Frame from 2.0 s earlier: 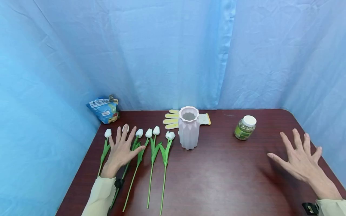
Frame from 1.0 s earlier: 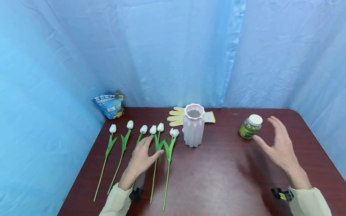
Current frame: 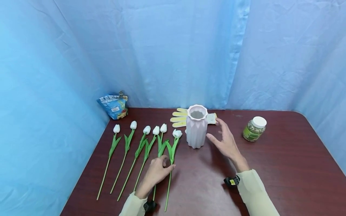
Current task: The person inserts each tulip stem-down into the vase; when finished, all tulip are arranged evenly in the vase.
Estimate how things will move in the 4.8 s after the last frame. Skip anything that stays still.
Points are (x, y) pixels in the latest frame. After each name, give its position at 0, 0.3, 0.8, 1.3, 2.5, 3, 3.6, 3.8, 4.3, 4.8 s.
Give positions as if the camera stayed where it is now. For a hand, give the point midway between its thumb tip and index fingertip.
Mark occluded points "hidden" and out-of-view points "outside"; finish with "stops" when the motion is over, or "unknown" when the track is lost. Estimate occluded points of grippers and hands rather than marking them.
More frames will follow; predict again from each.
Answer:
white tulip with green stem: (172, 160) (172, 160) (172, 160) (171, 159) (169, 156) (166, 152) (159, 150) (156, 148) (148, 145) (144, 145)
left hand: (175, 162) (176, 164) (175, 166) (174, 167) (173, 164) (170, 161) (165, 156) (164, 154) (159, 150) (155, 148)
right hand: (214, 125) (207, 125) (202, 124) stops

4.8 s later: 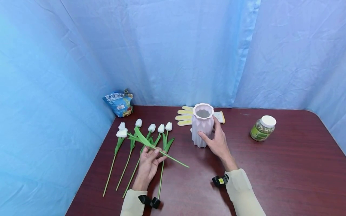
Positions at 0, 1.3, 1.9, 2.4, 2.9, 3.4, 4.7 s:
white tulip with green stem: (149, 144) (138, 135) (136, 125) (139, 115) (147, 107) (155, 98) (198, 89)
left hand: (160, 147) (151, 134) (149, 124) (154, 115) (161, 107) (171, 100) (205, 97)

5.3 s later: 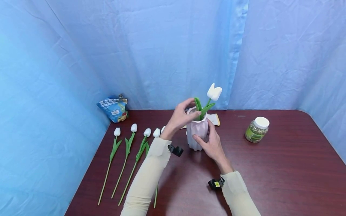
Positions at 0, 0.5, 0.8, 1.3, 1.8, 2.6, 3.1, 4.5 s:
white tulip with green stem: (163, 129) (163, 129) (163, 129) (163, 129) (163, 129) (163, 129) (163, 129) (157, 156)
left hand: (202, 106) (184, 102) (170, 103) (159, 122) (158, 140) (162, 161) (164, 167) (161, 166)

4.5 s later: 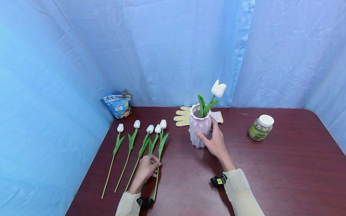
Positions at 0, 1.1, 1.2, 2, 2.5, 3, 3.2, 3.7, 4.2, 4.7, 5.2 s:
white tulip with green stem: (160, 153) (154, 149) (154, 149) (144, 148) (140, 149) (136, 149) (135, 148) (131, 141) (133, 130) (136, 116) (142, 108)
left hand: (163, 163) (162, 158) (161, 158) (156, 153) (152, 151) (149, 148) (147, 147) (144, 139) (146, 128) (151, 115) (158, 107)

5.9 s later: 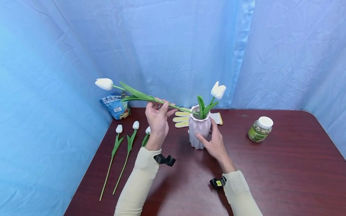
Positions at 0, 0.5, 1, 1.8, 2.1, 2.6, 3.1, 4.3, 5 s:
white tulip with green stem: (149, 98) (160, 96) (174, 92) (195, 108) stops
white tulip with green stem: (151, 150) (151, 150) (151, 150) (151, 150) (151, 150) (151, 150) (151, 150) (151, 150) (151, 158)
left hand: (168, 101) (179, 99) (189, 101) (185, 104) (167, 101) (150, 116) (151, 141) (150, 166) (148, 168)

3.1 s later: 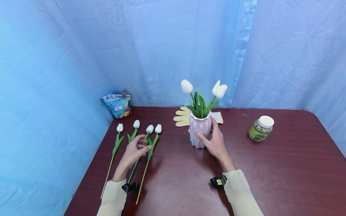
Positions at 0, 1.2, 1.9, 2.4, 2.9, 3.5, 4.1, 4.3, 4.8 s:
white tulip with green stem: (150, 156) (150, 156) (150, 156) (150, 155) (152, 153) (149, 150) (143, 148) (141, 148) (138, 148)
left hand: (152, 140) (151, 165) (149, 167) (151, 165) (156, 164) (155, 162) (154, 157) (153, 156) (152, 153)

